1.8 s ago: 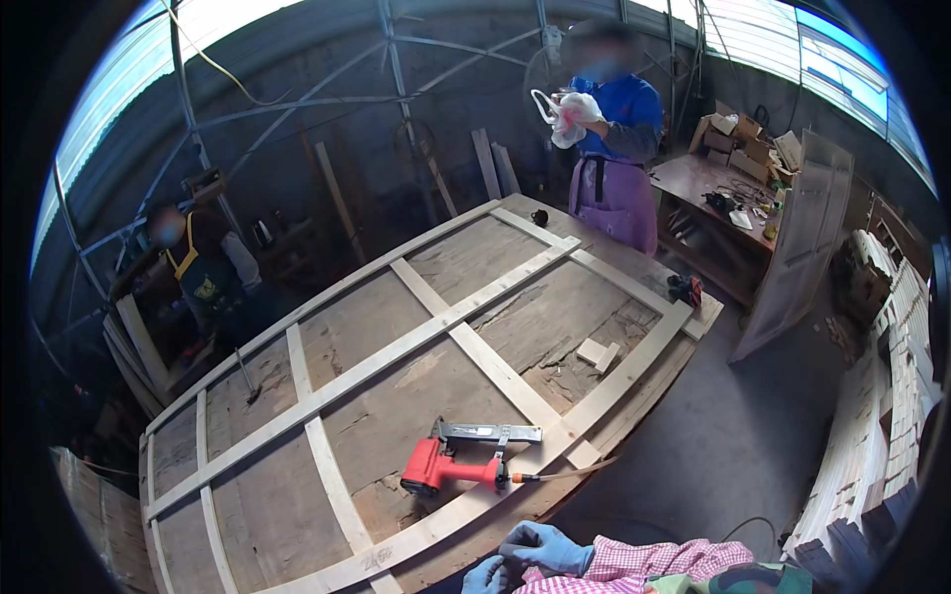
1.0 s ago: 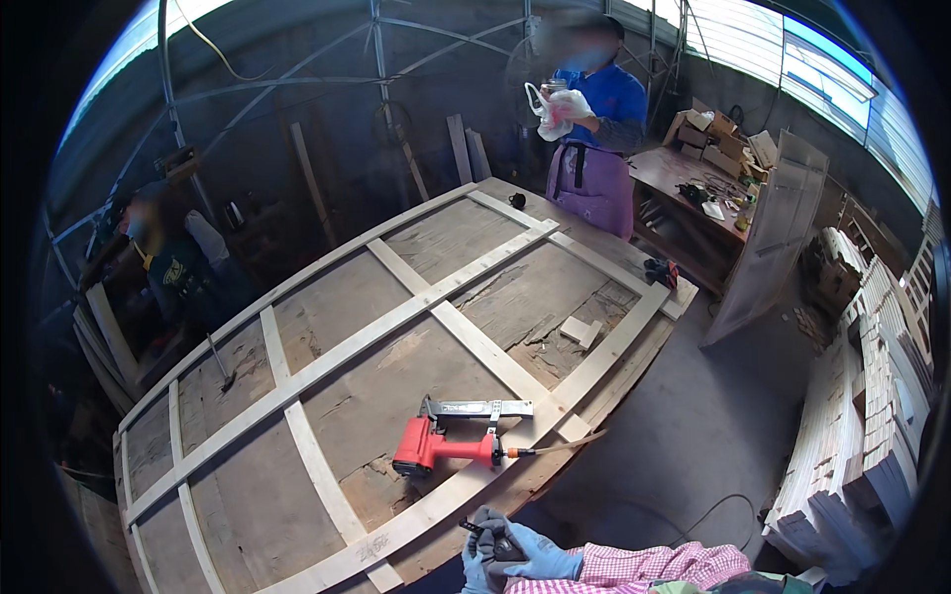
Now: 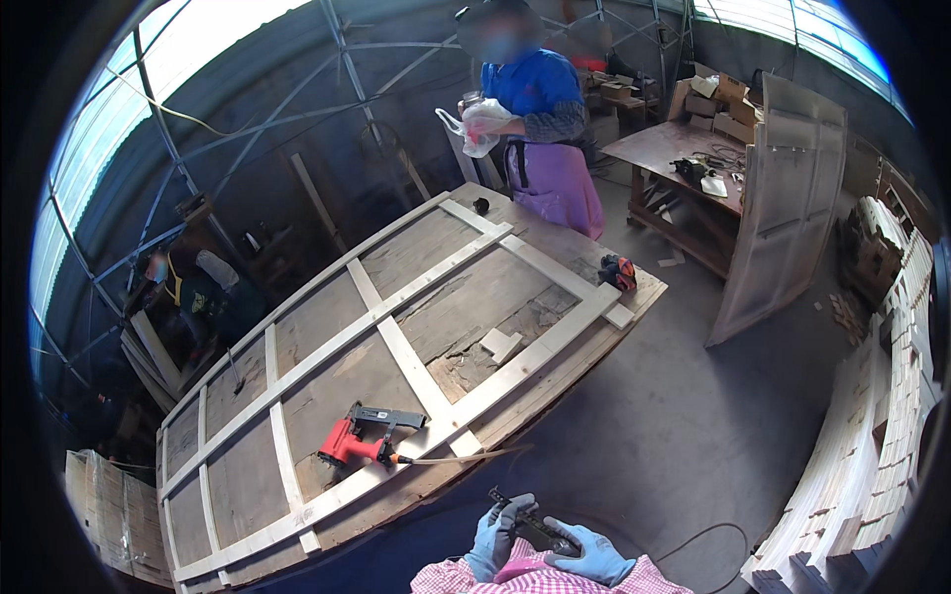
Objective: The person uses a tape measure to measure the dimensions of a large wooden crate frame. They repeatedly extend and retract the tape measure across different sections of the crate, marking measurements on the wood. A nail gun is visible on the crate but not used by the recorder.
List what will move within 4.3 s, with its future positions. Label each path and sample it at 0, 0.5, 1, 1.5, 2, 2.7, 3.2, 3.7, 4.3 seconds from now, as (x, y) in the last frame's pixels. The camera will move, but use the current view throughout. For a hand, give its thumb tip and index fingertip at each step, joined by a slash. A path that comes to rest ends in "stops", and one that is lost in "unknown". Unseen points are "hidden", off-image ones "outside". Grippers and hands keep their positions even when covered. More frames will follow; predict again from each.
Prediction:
tape measure with green blade: (556, 542) (627, 526) (639, 500) (633, 438) (639, 339) (582, 239) (550, 219) (520, 211) (512, 207)
left hand: (516, 503)/(527, 498) (591, 471)/(598, 470) (598, 445)/(604, 444) (570, 395)/(575, 395) (496, 345)/(502, 344) (386, 405)/(391, 400) (443, 332)/(447, 338) (467, 316)/(445, 316) unknown
right hand: (547, 562)/(552, 520) (616, 544)/(626, 505) (627, 518)/(631, 482) (624, 455)/(622, 427) (647, 364)/(633, 346) (598, 254)/(586, 254) (549, 221)/(549, 224) (520, 214)/(520, 215) (513, 209)/(513, 210)

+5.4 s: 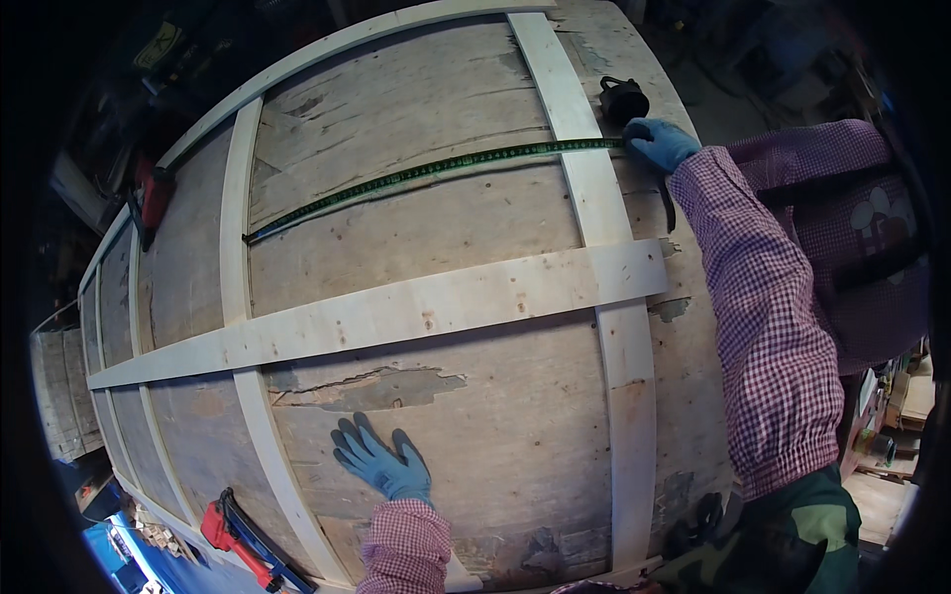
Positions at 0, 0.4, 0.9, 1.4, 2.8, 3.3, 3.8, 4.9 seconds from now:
tape measure with green blade: (635, 140) (633, 139) (630, 137) (635, 141) (634, 143) (611, 140) stops
right hand: (631, 142)/(625, 132) (630, 141)/(625, 129) (626, 138)/(621, 124) (631, 144)/(628, 131) (638, 148)/(632, 133) (607, 143)/(606, 134) stops

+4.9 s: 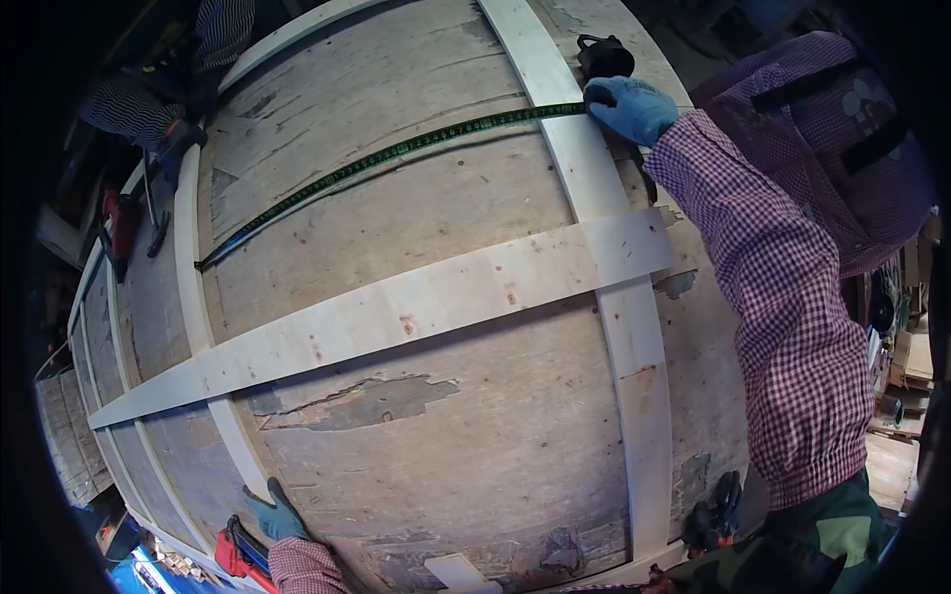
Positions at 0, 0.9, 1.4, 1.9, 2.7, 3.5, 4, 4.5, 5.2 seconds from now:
tape measure with green blade: (596, 101) (595, 101) (595, 101) (596, 101) (597, 102) (611, 100) (605, 98) (602, 105) (632, 116)
left hand: (270, 482)/(246, 487) (270, 481)/(246, 486) (270, 480)/(246, 486) (270, 480)/(247, 488) (270, 480)/(248, 487) (282, 479)/(251, 490) (279, 481)/(250, 491) (281, 481)/(249, 491) (392, 392)/(329, 375)

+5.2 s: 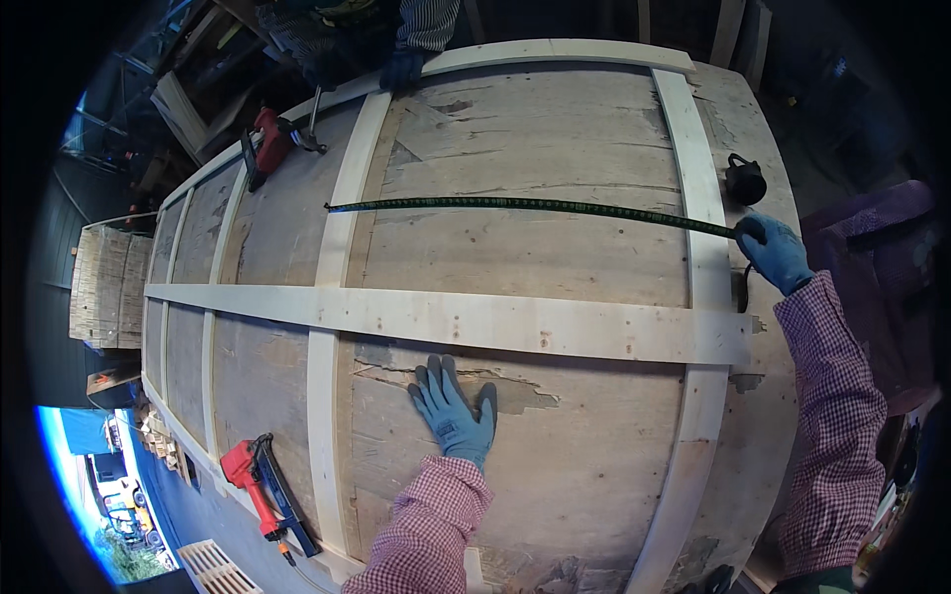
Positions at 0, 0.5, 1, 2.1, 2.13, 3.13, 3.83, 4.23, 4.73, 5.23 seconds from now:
tape measure with green blade: (747, 233) (742, 431) (836, 324) (828, 265) (831, 264) (794, 229) (796, 233) (794, 234) (799, 235) (840, 381)
left hand: (487, 392)/(442, 357) (488, 397)/(509, 392) (515, 330)/(479, 297) (511, 341)/(474, 300) (511, 341)/(474, 299) (490, 343)/(461, 305) (490, 343)/(463, 304) (491, 347)/(464, 305) (498, 348)/(466, 305) (516, 343)/(478, 302)
right hand: (741, 239)/(742, 234) (739, 433)/(733, 420) (835, 332)/(830, 331) (835, 270)/(831, 252) (835, 267)/(831, 249) (792, 232)/(788, 223) (792, 235)/(790, 222) (791, 237)/(790, 226) (794, 238)/(793, 228) (836, 390)/(834, 378)

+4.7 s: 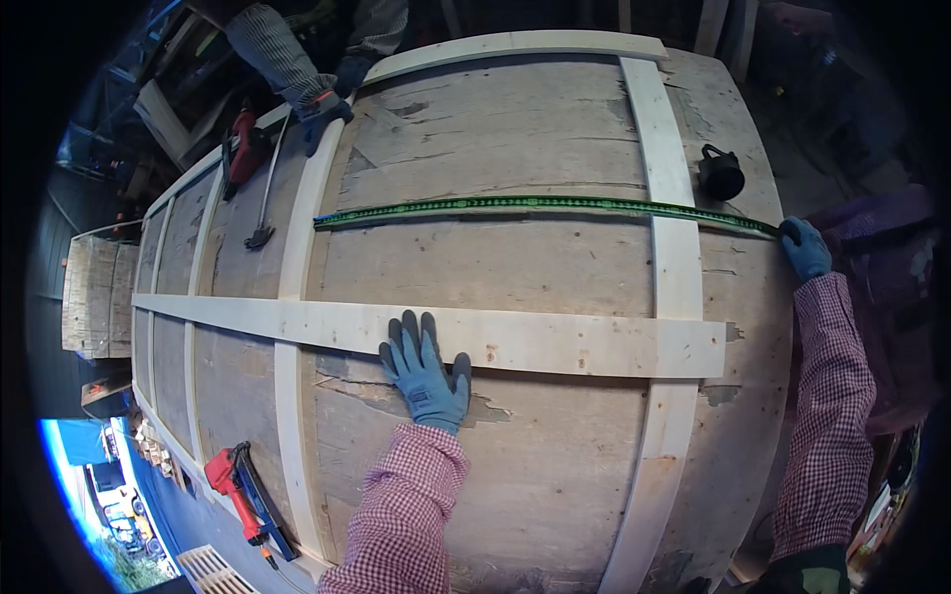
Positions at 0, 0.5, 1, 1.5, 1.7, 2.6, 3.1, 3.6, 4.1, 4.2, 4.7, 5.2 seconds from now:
tape measure with green blade: (788, 232) (830, 390) outside outside outside outside outside outside outside (237, 585) (197, 524) (251, 484)
red pneumatic nail gun with hose: (238, 487) (238, 487) (238, 487) (238, 487) (238, 487) (238, 487) (238, 487) (238, 487) (244, 482) (251, 475) (230, 522) outside
left hand: (454, 359)/(418, 316) (473, 353)/(431, 312) (446, 430)/(423, 394) outside outside outside outside (240, 587)/(252, 588) (226, 571)/(238, 571) (222, 562)/(234, 563) (197, 506)/(207, 508) (269, 482)/(273, 486)
right hand: (781, 235)/(781, 224) (825, 399)/(823, 386) outside outside outside outside outside outside (266, 520)/(263, 487) (269, 508)/(266, 481) (259, 566)/(257, 525) outside

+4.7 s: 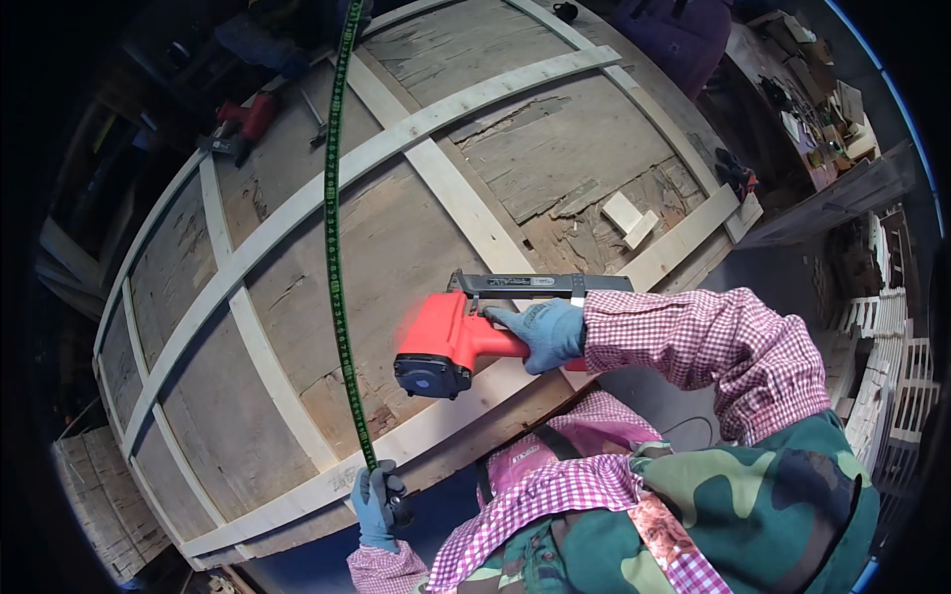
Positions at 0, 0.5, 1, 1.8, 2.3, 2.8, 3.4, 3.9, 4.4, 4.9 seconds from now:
tape measure with green blade: (395, 506) (438, 331) (444, 280) (467, 278) (465, 274) (466, 275) (468, 276) (429, 291) (418, 312) (419, 309)
red pneumatic nail gun with hose: (473, 330) (706, 356) (694, 355) (677, 335) (598, 311) (622, 280) (612, 250) stops
left hand: (381, 464)/(393, 462) (460, 297)/(462, 311) (467, 255)/(464, 265) (491, 252)/(486, 261) (488, 250)/(483, 259) (484, 253)/(482, 261) (487, 253)/(484, 262) (450, 271)/(447, 267) (423, 294)/(426, 292) (425, 289)/(430, 285)
right hand: (540, 364)/(500, 307) (692, 420)/(692, 380) (678, 406)/(675, 391) (682, 387)/(683, 351) (618, 353)/(608, 319) (647, 311)/(629, 286) (592, 194)/(578, 174) (589, 200)/(574, 180) (583, 200)/(574, 180) (604, 369)/(621, 336)

